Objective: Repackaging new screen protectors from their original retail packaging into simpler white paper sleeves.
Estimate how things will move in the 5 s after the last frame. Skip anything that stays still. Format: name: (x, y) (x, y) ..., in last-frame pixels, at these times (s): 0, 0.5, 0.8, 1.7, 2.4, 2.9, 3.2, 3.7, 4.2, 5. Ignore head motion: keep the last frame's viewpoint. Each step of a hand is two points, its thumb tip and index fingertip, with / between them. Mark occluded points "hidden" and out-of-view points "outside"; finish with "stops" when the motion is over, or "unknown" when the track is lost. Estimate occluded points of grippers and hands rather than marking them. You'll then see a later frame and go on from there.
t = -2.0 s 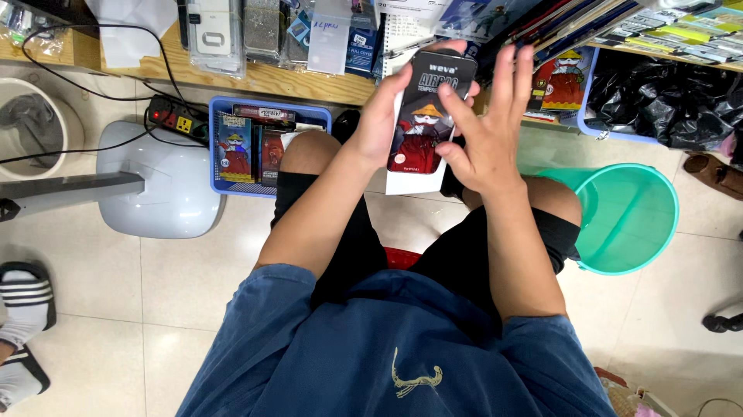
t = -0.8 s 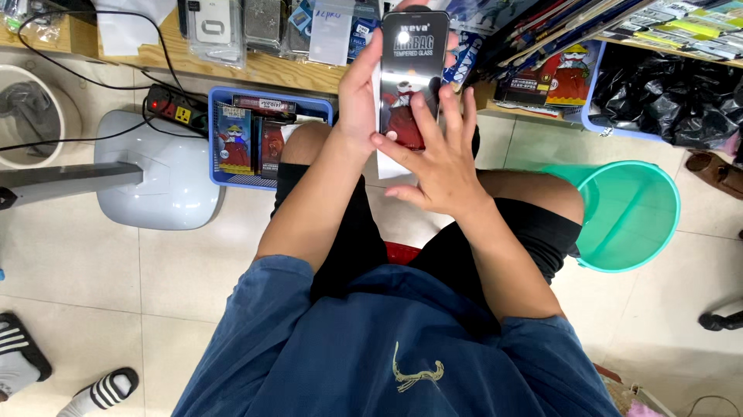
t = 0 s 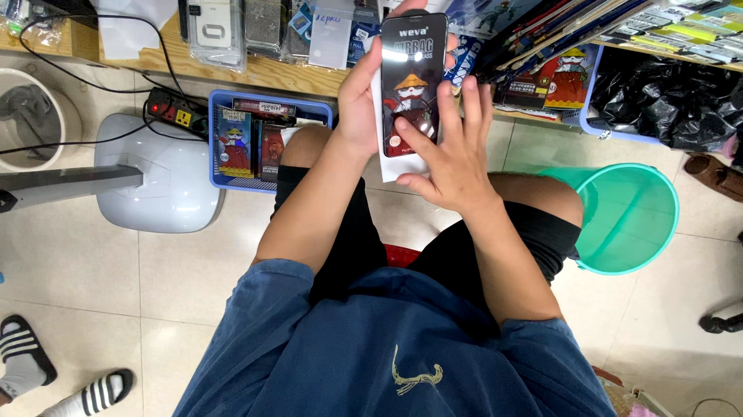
black printed tempered glass screen protector: (412, 85) (443, 116) (449, 127) (526, 84) (525, 109) (511, 99) (507, 100) (507, 91) (525, 91) (554, 85)
white paper sleeve marked 12/12 Pro: (398, 166) (418, 182) (424, 184) (405, 86) (420, 95) (421, 101) (421, 110) (420, 116) (438, 87) (463, 107)
left hand: (378, 42)/(421, 12) (427, 76)/(470, 47) (439, 94)/(484, 59) (384, 31)/(404, 13) (413, 44)/(414, 67) (424, 48)/(426, 55) (438, 59)/(436, 55) (433, 72)/(429, 55) (437, 73)/(430, 55) (464, 112)/(470, 105)
right hand: (403, 185)/(397, 123) (460, 142)/(488, 74) (462, 137)/(482, 69) (547, 106)/(512, 69) (550, 124)/(512, 100) (538, 116)/(497, 87) (534, 115)/(492, 92) (538, 98)/(497, 79) (507, 129)/(547, 63) (529, 88)/(630, 76)

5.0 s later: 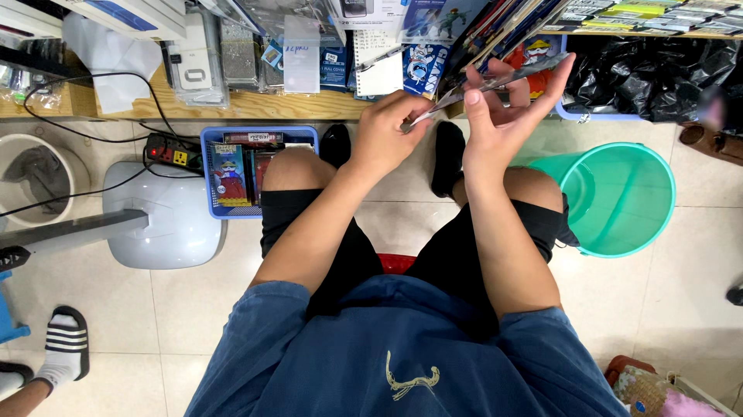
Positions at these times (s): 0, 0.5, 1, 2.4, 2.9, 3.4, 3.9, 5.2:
black printed tempered glass screen protector: (499, 82) (487, 81) (470, 86) hidden hidden hidden hidden hidden
white paper sleeve marked 12/12 Pro: (423, 115) (422, 115) (398, 167) (401, 137) (395, 124) (291, 80) (302, 70) (304, 71)
left hand: (426, 118)/(428, 111) (426, 117)/(431, 108) (425, 135)/(428, 123) (401, 88)/(403, 86) (378, 71)/(382, 67) (284, 86)/(286, 70) (294, 72)/(282, 57) (304, 189)/(280, 185)
right hand: (474, 89)/(570, 64) (459, 84)/(553, 58) (511, 71)/(517, 36) (440, 112)/(421, 102) (405, 120)/(409, 102) (432, 88)/(426, 84) (425, 99)/(421, 94) (401, 115)/(398, 113)

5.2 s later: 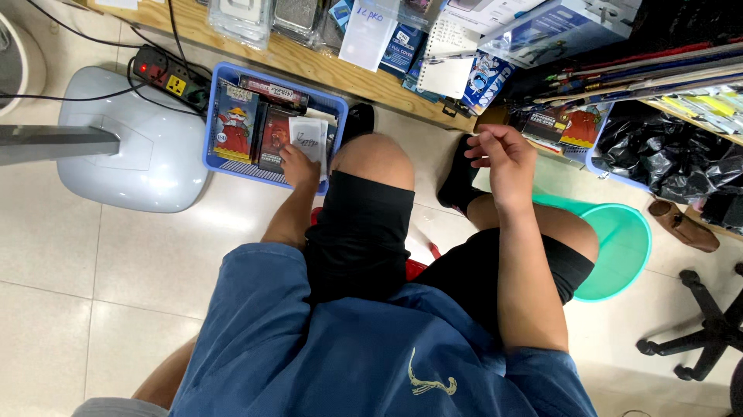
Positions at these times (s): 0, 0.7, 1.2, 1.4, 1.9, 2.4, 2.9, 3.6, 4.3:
white paper sleeve marked 12/12 Pro 5: (308, 142) (372, 82) (578, 175) (559, 176) (536, 174) (533, 210) (513, 227) (494, 230) (474, 196)
black printed tempered glass screen protector: hidden hidden hidden hidden hidden (597, 168) (643, 187) (534, 177) (507, 126)
left hand: (318, 163)/(293, 152) (378, 112)/(370, 107) (556, 194)/(556, 170) (536, 191)/(535, 175) (513, 187)/(518, 171) (549, 179)/(564, 206) (535, 204)/(532, 241) (531, 137)/(571, 164) (489, 85)/(546, 103)
right hand: (486, 133)/(480, 129) (493, 140)/(489, 132) (641, 176)/(679, 141) (648, 169)/(612, 152) (587, 162)/(578, 163) (617, 165)/(616, 167) (724, 175)/(723, 186) (627, 211)/(636, 144) (492, 221)/(490, 163)

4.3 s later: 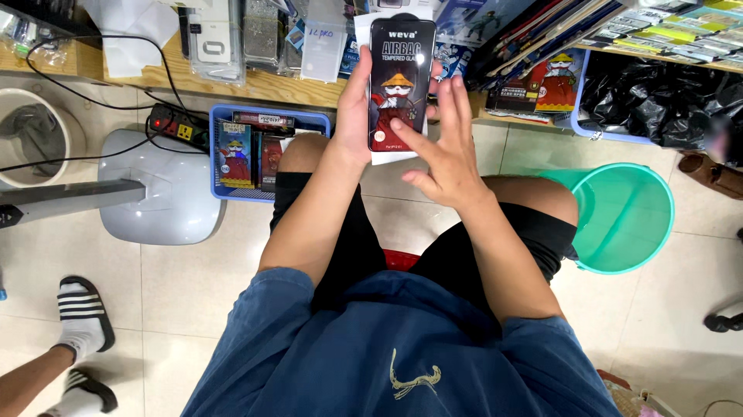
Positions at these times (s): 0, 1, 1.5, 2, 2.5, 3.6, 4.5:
white paper sleeve marked 12/12 Pro 5: (389, 156) (396, 158) (364, 108) (363, 119) (399, 172) (363, 101) (386, 171)
black printed tempered glass screen protector: (398, 85) (426, 115) (392, 80) (389, 78) (430, 118) (395, 87) (427, 123)
left hand: (365, 51)/(429, 56) (415, 79)/(449, 75) (359, 44)/(419, 48) (353, 42)/(415, 40) (414, 85)/(442, 75) (361, 51)/(421, 54) (415, 77)/(463, 104)
right hand: (407, 177)/(393, 123) (415, 151)/(419, 87) (376, 190)/(366, 138) (412, 161)/(410, 107) (430, 133)/(444, 68) (380, 186)/(367, 133) (470, 133)/(474, 69)

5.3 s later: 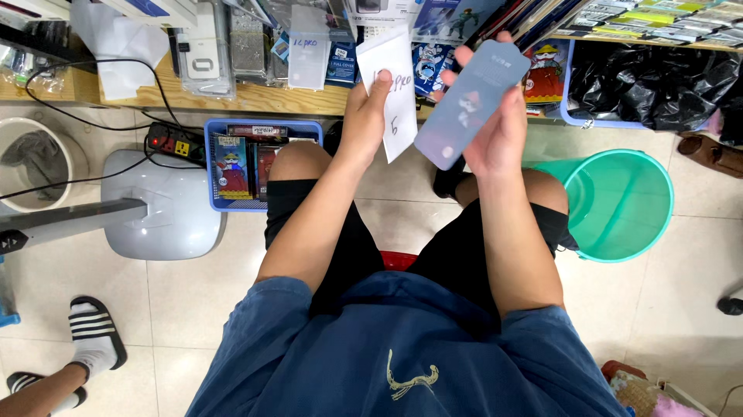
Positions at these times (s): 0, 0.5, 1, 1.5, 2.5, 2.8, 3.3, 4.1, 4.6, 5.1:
white paper sleeve marked 12/12 Pro 5: (391, 95) (400, 102) (403, 103) (401, 100) (408, 100) (427, 92) (433, 111) (439, 114) (438, 117) (443, 125)
black printed tempered glass screen protector: (470, 104) (478, 130) (470, 131) (473, 117) (467, 117) (518, 91) (526, 84) (523, 85) (523, 85) (491, 85)
left hand: (385, 73)/(402, 77) (395, 78)/(406, 93) (399, 82)/(410, 92) (398, 80)/(401, 75) (407, 82)/(399, 99) (416, 93)/(404, 108) (436, 113)/(432, 113) (438, 114)/(426, 120) (440, 122)/(440, 121) (442, 120)/(432, 125)
right hand: (517, 93)/(503, 38) (527, 101)/(489, 55) (519, 116)/(483, 67) (518, 89)/(488, 50) (510, 98)/(475, 56) (559, 88)/(582, 32) (575, 74)/(597, 57) (542, 72)/(596, 59) (545, 70)/(592, 61) (509, 76)/(539, 49)

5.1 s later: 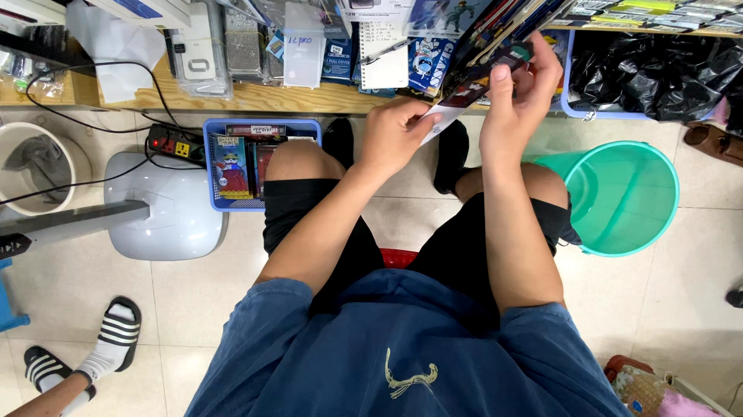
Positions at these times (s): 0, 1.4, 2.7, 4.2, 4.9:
white paper sleeve marked 12/12 Pro 5: (439, 120) (417, 167) (424, 124) (426, 163) (412, 155)
black printed tempered glass screen protector: (485, 79) (454, 103) hidden hidden hidden
left hand: (438, 115)/(427, 121) (424, 105)/(466, 130) (432, 105)/(439, 109) (297, 173)/(278, 167) (296, 132)/(294, 125)
right hand: (503, 69)/(534, 41) (480, 89)/(474, 82) (447, 86)/(447, 84) (449, 125)/(452, 121) (426, 119)/(442, 89)

